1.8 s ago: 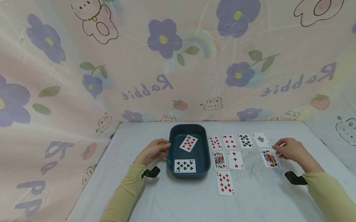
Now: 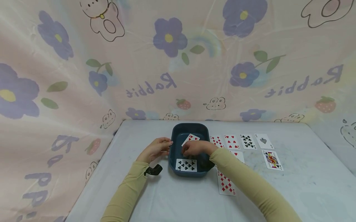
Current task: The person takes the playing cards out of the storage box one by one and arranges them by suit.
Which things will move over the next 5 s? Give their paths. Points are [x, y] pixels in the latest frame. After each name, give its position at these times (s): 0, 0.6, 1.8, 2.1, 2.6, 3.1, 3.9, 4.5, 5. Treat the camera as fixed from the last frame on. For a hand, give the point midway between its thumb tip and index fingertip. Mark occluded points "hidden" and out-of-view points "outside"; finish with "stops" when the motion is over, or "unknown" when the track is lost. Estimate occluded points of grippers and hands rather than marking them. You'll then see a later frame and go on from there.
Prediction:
nine of clubs playing card: [186, 165] [187, 166] [189, 165] [188, 165] [185, 159] [185, 157] [186, 144] [213, 135] [237, 141]
right hand: [185, 156] [183, 157] [187, 166] [184, 162] [183, 157] [182, 156] [189, 138] [221, 134] [247, 141]

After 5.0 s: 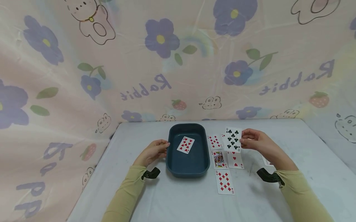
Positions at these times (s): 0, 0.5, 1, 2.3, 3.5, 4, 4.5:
nine of clubs playing card: [233, 140] [253, 159] [254, 157] hidden [251, 159] stops
nine of hearts playing card: [186, 145] [186, 145] [186, 145] [186, 145] [180, 147] [178, 146] [178, 149]
right hand: [243, 140] [262, 156] [263, 155] [200, 125] [191, 133] [188, 134] [182, 141]

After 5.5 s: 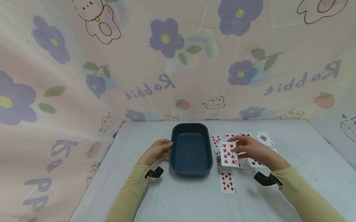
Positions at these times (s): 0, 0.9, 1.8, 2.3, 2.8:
nine of hearts playing card: [229, 154] [246, 183] stops
right hand: [231, 147] [249, 175] [256, 163] [247, 181] [251, 184]

